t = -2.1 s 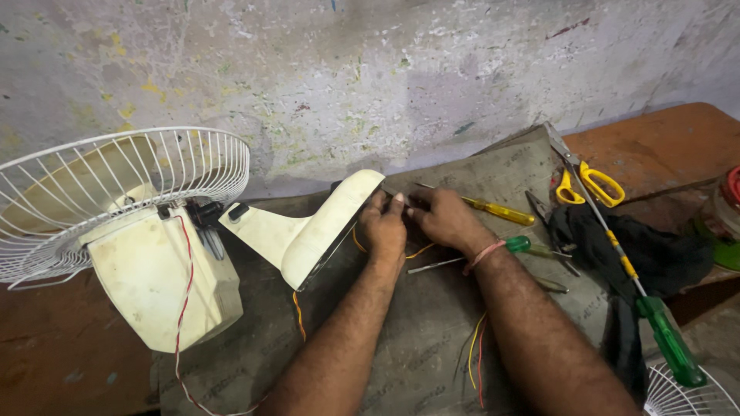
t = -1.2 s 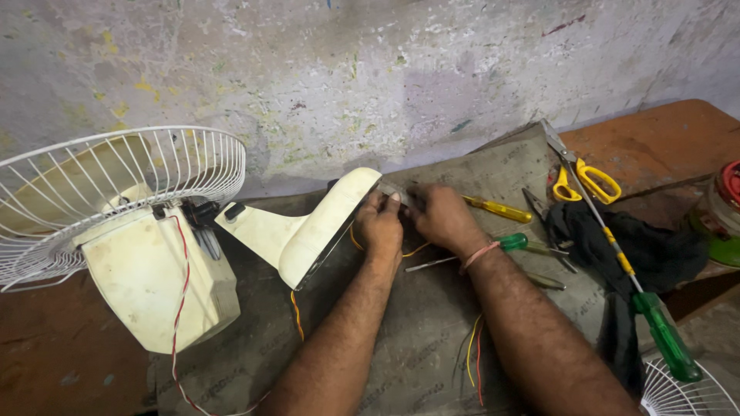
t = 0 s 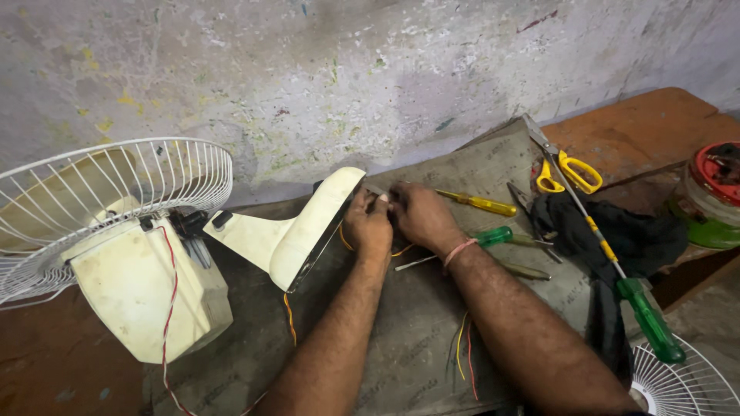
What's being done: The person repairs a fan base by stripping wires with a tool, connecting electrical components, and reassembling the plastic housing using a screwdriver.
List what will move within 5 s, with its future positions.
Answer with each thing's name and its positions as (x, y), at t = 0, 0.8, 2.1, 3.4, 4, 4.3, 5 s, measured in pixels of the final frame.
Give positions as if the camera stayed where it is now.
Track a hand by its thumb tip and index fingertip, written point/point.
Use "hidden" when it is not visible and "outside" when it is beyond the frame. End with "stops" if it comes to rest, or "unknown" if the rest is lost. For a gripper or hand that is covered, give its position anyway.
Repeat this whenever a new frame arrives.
left hand: (385, 198)/(372, 185) (386, 198)/(369, 186) (355, 199)/(353, 165) (360, 209)/(356, 172) stops
right hand: (392, 205)/(394, 189) (394, 206)/(394, 190) (404, 204)/(400, 187) (386, 196)/(387, 189) (391, 189)/(392, 184) (385, 195)/(388, 184) (384, 193)/(388, 182)

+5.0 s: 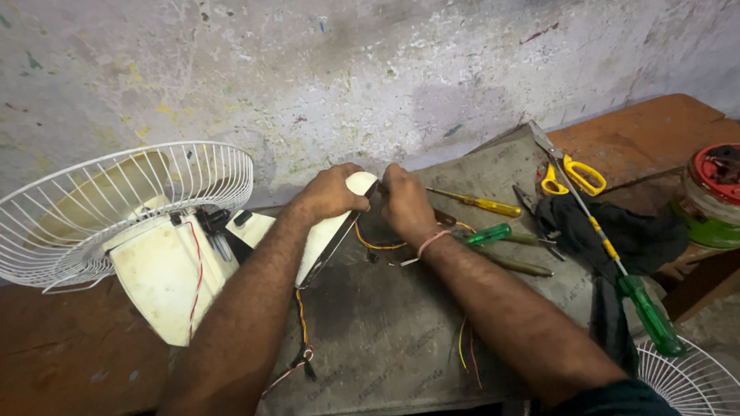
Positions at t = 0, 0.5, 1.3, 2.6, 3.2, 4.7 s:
cream wall fan with white wire guard: (180, 238) (183, 238) (181, 241) (181, 243) (176, 247) (128, 265)
flat metal blade tool: (382, 188) (380, 191) (378, 196) (378, 197) (392, 204) (381, 208)
left hand: (365, 208)/(363, 176) (366, 207)/(360, 174) (364, 209)/(359, 176) (366, 177)/(341, 160) (346, 185)/(323, 164) (299, 220)/(274, 152)
right hand: (387, 193)/(391, 183) (382, 193)/(381, 184) (378, 186)/(380, 193) (375, 185)/(377, 191) (389, 214)/(391, 207) (379, 229)/(376, 214)

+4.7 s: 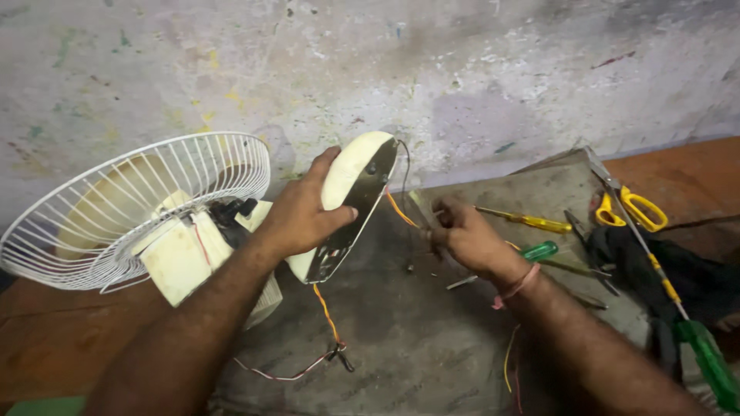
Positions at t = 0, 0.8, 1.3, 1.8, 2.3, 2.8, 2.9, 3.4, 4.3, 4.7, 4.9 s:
flat metal blade tool: (427, 213) (405, 215) (401, 213) (398, 207) (389, 203) (393, 205) (390, 203) (400, 209) (390, 207) stops
right hand: (422, 233)/(420, 218) (409, 239)/(397, 199) (409, 237)/(398, 200) (402, 224)/(393, 193) (416, 226)/(397, 191) (409, 218)/(399, 206) (413, 222)/(402, 203) (390, 215)/(388, 200) (395, 221)/(381, 198) (383, 213)/(385, 202) (385, 211)/(384, 202)

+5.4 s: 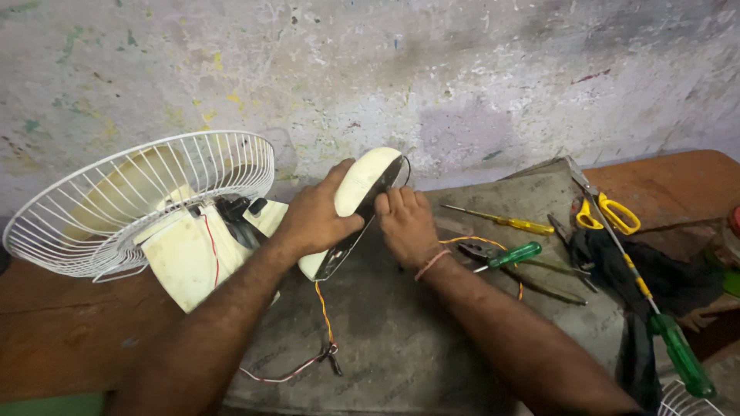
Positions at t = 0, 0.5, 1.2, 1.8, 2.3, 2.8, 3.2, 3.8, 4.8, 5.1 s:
flat metal blade tool: (415, 199) (448, 192) (447, 199) (407, 224) (414, 223) (408, 223) (408, 223) (408, 223) (399, 209) (396, 205)
right hand: (386, 216)/(386, 210) (449, 171)/(444, 179) (429, 211)/(427, 217) (399, 234)/(392, 211) (405, 229)/(401, 211) (401, 231)/(396, 211) (401, 233)/(395, 215) (401, 233)/(395, 214) (405, 224)/(410, 209) (405, 221)/(410, 214)

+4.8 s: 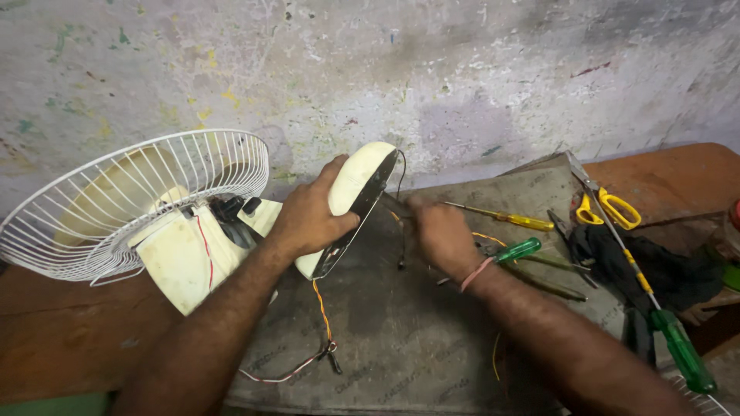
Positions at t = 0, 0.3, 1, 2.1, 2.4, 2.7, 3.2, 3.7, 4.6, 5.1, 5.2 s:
right hand: (404, 223)/(409, 208) (405, 220)/(409, 213) (399, 230)/(399, 201) (400, 228)/(400, 200) (401, 228)/(400, 199) (400, 228)/(401, 199) (401, 223)/(396, 198) (410, 220)/(409, 213) (391, 212)/(392, 202) (398, 213)/(391, 199) (399, 211)/(399, 203)

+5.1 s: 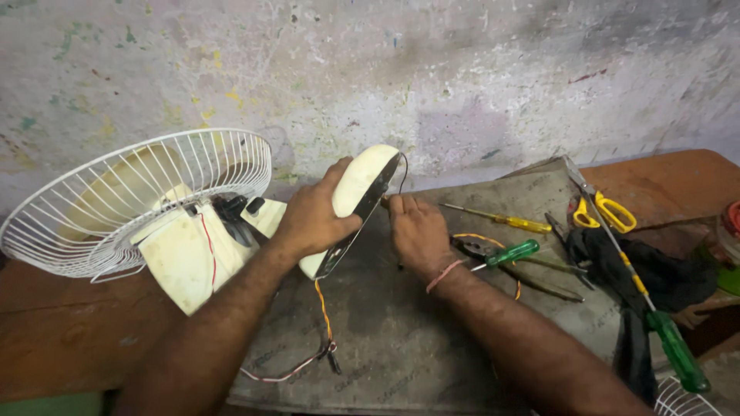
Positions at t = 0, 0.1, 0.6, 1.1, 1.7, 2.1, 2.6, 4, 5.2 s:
cream wall fan with white wire guard: (195, 230) (195, 230) (195, 231) (197, 232) (197, 232) (197, 231) (194, 231) (202, 226) (235, 220)
flat metal blade tool: (386, 202) (388, 205) (390, 208) (402, 214) (391, 212) hidden hidden (473, 239) (473, 239)
left hand: (355, 220)/(347, 156) (355, 221)/(348, 157) (356, 220)/(348, 157) (356, 224)/(347, 158) (354, 225)/(348, 160) (356, 224)/(348, 161) (353, 223)/(347, 160) (361, 224)/(350, 161) (379, 255)/(365, 200)
right hand: (398, 216)/(391, 201) (399, 213)/(399, 205) (394, 219)/(392, 204) (397, 210)/(400, 210) (394, 210)/(396, 201) (376, 231)/(375, 222) (415, 211)/(419, 204) (382, 208)/(383, 212) (488, 227)/(493, 224)

